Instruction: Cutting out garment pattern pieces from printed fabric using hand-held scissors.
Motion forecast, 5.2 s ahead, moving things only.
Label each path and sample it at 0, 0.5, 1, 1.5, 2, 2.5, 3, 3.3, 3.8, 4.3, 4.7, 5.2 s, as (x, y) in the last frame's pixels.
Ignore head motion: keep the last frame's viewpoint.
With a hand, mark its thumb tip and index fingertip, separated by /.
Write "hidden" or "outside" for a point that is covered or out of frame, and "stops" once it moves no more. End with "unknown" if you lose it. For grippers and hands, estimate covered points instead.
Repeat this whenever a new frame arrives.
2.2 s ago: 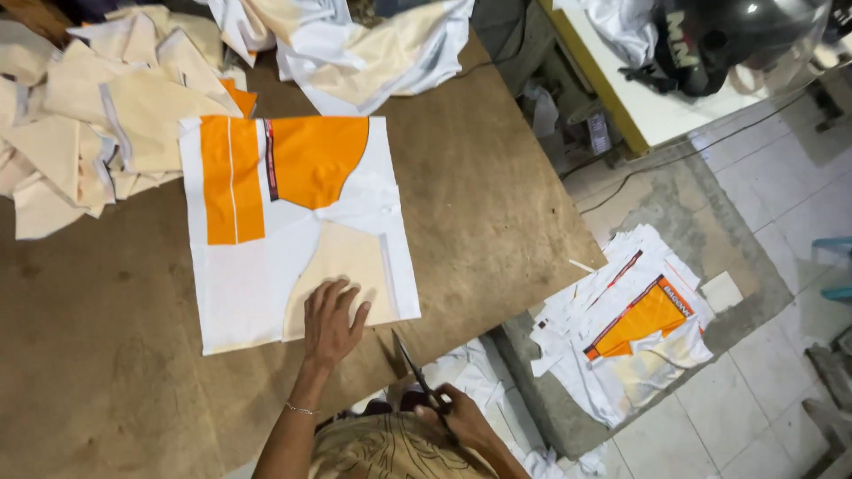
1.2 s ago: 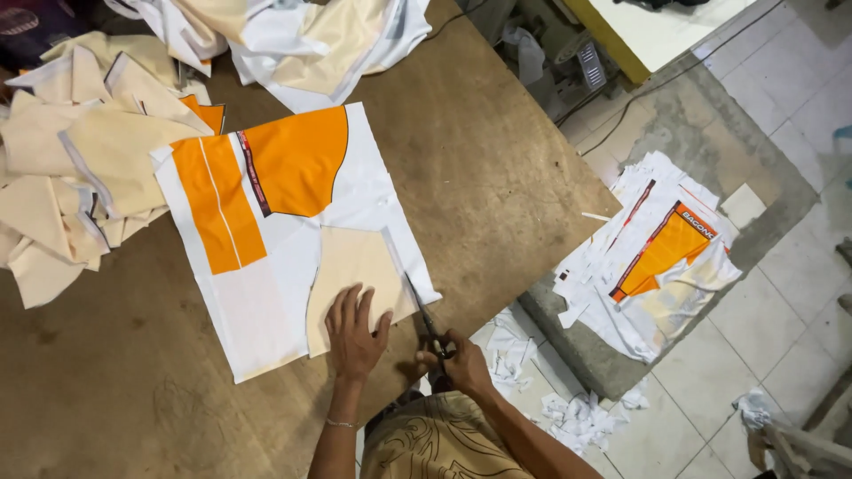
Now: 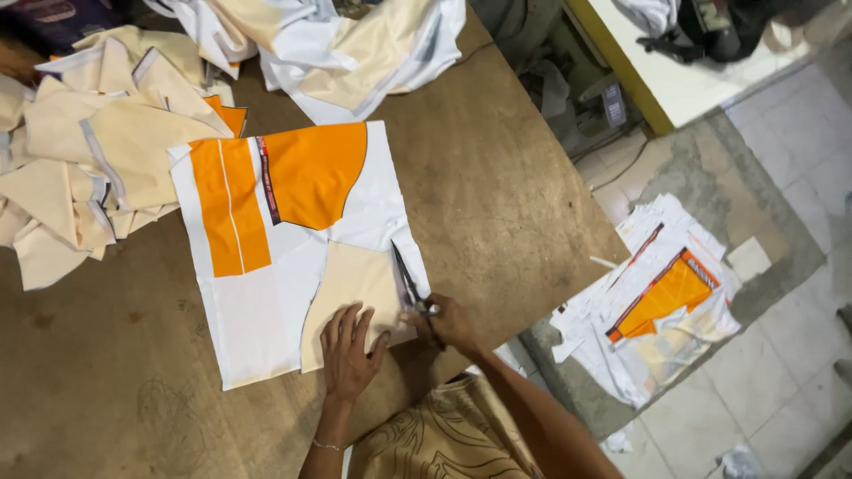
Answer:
black-handled scissors: (417, 295) (430, 233) (414, 229) (401, 245) (375, 242) (390, 255) (460, 267) (471, 248) (437, 371) (449, 346) (460, 291) (488, 412)
white fabric sheet with orange print: (296, 246) (299, 240) (298, 236) (296, 235) (296, 236) (293, 231) (281, 235) (296, 266) (292, 280) (305, 276) (310, 270) (314, 297)
cream cut-out sleeve piece: hidden hidden hidden hidden (351, 297) (362, 333) (111, 150) (126, 162) stops
left hand: (387, 333)/(372, 308) (394, 288)/(363, 262) (398, 295)/(365, 266) (400, 296)/(365, 268) (400, 298)/(364, 272) (374, 318)/(379, 311) (270, 255)/(236, 246) (324, 344)/(303, 325) (332, 377)/(333, 370) (350, 453)/(356, 442) (350, 468)/(358, 456) (340, 465)/(347, 444)
right hand: (414, 319)/(421, 316) (462, 262)/(455, 231) (443, 255)/(431, 232) (426, 282)/(435, 258) (395, 277)/(410, 255) (407, 276)/(422, 262) (469, 284)/(474, 264) (472, 275)/(491, 257) (461, 375)/(452, 370) (471, 356)/(458, 352) (470, 299)/(468, 290) (509, 400)/(491, 391)

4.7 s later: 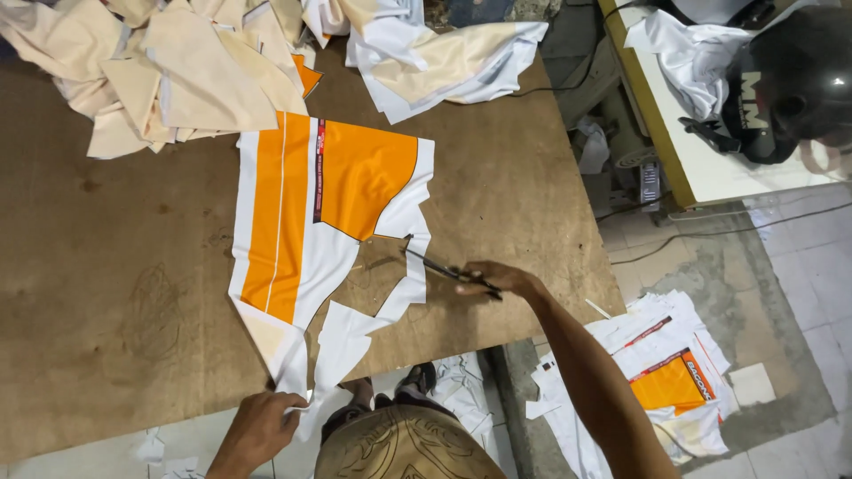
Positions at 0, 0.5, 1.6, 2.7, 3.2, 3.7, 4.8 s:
black-handled scissors: (453, 273) (444, 385) (519, 261) stops
white fabric sheet with orange print: (326, 220) (323, 232) (318, 230) outside (290, 193) (338, 304) (360, 260)
left hand: (296, 412)/(307, 406) (290, 392)/(303, 377) (311, 332)/(287, 321) unknown
right hand: (460, 290)/(460, 286) (466, 393)/(452, 386) (514, 288)/(515, 278) outside (398, 215)/(403, 216) (429, 364)/(436, 365) (403, 333)/(408, 335)

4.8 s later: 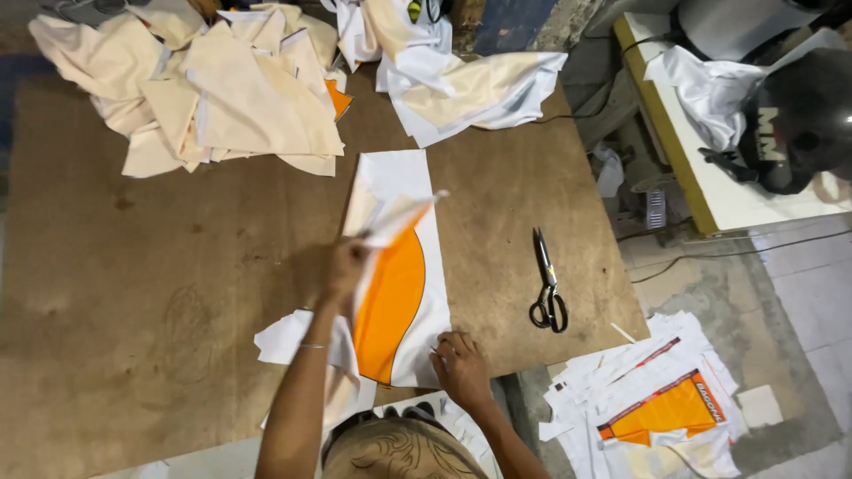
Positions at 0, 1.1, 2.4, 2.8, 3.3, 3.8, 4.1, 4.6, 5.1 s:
white fabric sheet with orange print: (389, 279) (344, 329) (312, 228) (312, 232) (321, 258) (325, 294) (325, 295) (333, 285) (337, 279)
left hand: (360, 254)/(363, 249) outside (245, 294)/(231, 301) (250, 304)/(231, 311) (256, 351)/(246, 353) (224, 297)/(214, 295) (249, 225)/(239, 212) (259, 194)/(255, 191) (264, 183)/(258, 176)
right hand: (433, 353)/(438, 355) (502, 375)/(503, 378) (425, 268)/(436, 276) (437, 264)/(453, 264) (447, 289)/(453, 279) (429, 249)/(438, 246) (415, 233)/(414, 226) (421, 221)/(424, 220) (426, 220)/(428, 219)

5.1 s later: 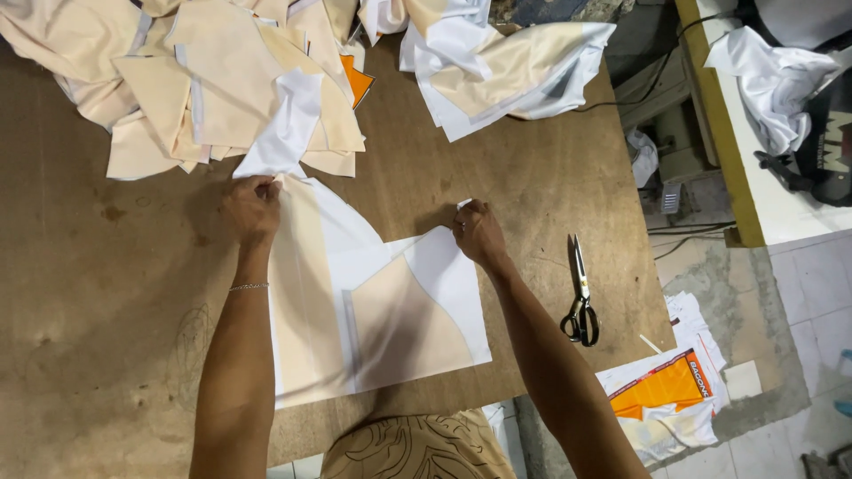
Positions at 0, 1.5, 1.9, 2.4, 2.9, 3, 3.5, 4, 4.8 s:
black-handled scissors: (580, 293) (468, 478) (352, 465) (342, 461) (337, 440) (335, 439) (336, 391) (326, 361) (318, 284)
white fabric sheet with orange print: (359, 293) (350, 314) (340, 317) (339, 314) stops
left hand: (275, 185)/(268, 177) (320, 382)/(316, 365) (311, 389)/(307, 372) (310, 393)/(305, 371) (313, 394)/(306, 368) (313, 394)/(306, 368) (316, 391)/(297, 360) (316, 391)/(298, 360) (313, 397)/(311, 372)
right hand: (455, 225)/(457, 224) (473, 478)/outside outside/(354, 478) outside/(344, 476) (324, 464)/(333, 450) (324, 460)/(334, 456) (324, 405)/(341, 411) (321, 370)/(331, 388) (309, 280)/(321, 302)

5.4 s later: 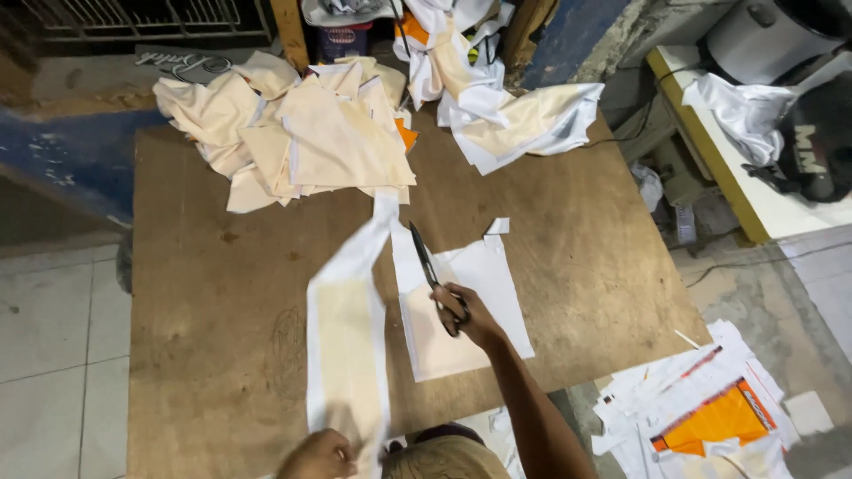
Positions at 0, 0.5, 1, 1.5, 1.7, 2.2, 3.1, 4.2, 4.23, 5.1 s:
black-handled scissors: (431, 275) (559, 350) (593, 316) (593, 315) (586, 347) (547, 385) (540, 357) (510, 311) (510, 311) (474, 293)
white fabric sheet with orange print: (463, 303) (463, 303) (478, 305) (475, 304) (477, 298) (479, 295) (476, 297) (472, 292) (472, 292) (465, 290)
long cream and white fabric strip: (347, 339) (316, 408) hidden hidden hidden hidden hidden hidden hidden hidden
left hand: (351, 426)/(350, 423) (325, 374)/(329, 372) (517, 305)/(479, 263) (495, 330)/(474, 297) (500, 322)/(478, 292) (501, 323)/(484, 292) (491, 321)/(475, 292) (490, 324)/(463, 290) stops
right hand: (434, 289)/(430, 303) (551, 355)/(557, 373) (588, 326)/(591, 333) (583, 325)/(598, 328) (587, 370)/(604, 370) (544, 418)/(557, 404) (555, 387)/(552, 377) (526, 338)/(529, 327) (526, 337)/(527, 328) (481, 319)/(480, 315)

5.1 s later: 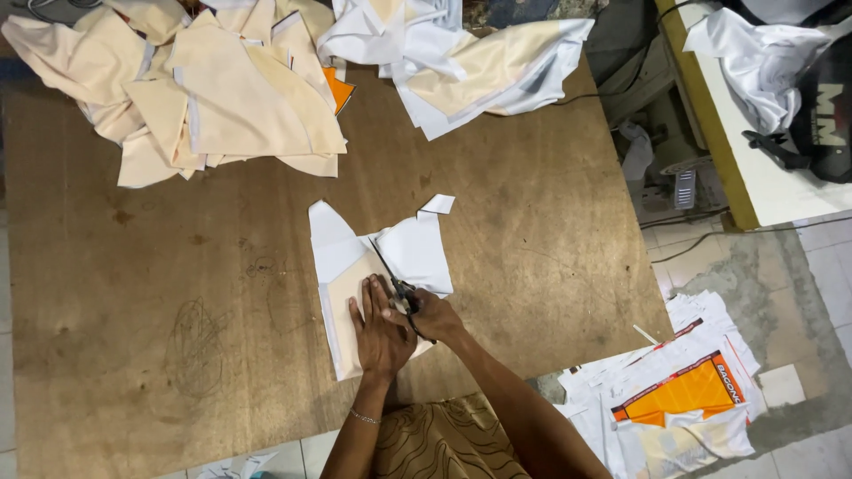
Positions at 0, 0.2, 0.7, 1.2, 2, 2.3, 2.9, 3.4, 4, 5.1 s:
black-handled scissors: (397, 282) (412, 286) (431, 309) (428, 272) (432, 269) (458, 267) (459, 313) (426, 277) (406, 279) (423, 335)
white fabric sheet with orange print: (373, 286) (375, 288) (355, 333) (353, 323) (361, 316) (352, 320) (352, 327) (350, 329) (350, 329) (295, 361)
left hand: (408, 320)/(376, 280) (412, 319)/(392, 280) (379, 359)/(343, 320) (382, 314)/(344, 284) (351, 260)/(327, 239) (367, 347)/(346, 322) (339, 383)/(327, 373) (375, 371)/(330, 351) (375, 369)/(332, 348) (280, 331)/(280, 334)
right hand: (399, 314)/(404, 306) (409, 305)/(411, 292) (454, 341)/(444, 305) (449, 305)/(441, 263) (453, 295)/(445, 261) (467, 295)/(467, 268) (475, 342)/(475, 321) (443, 306)/(439, 272) (428, 309)/(427, 275) (417, 355)/(426, 352)

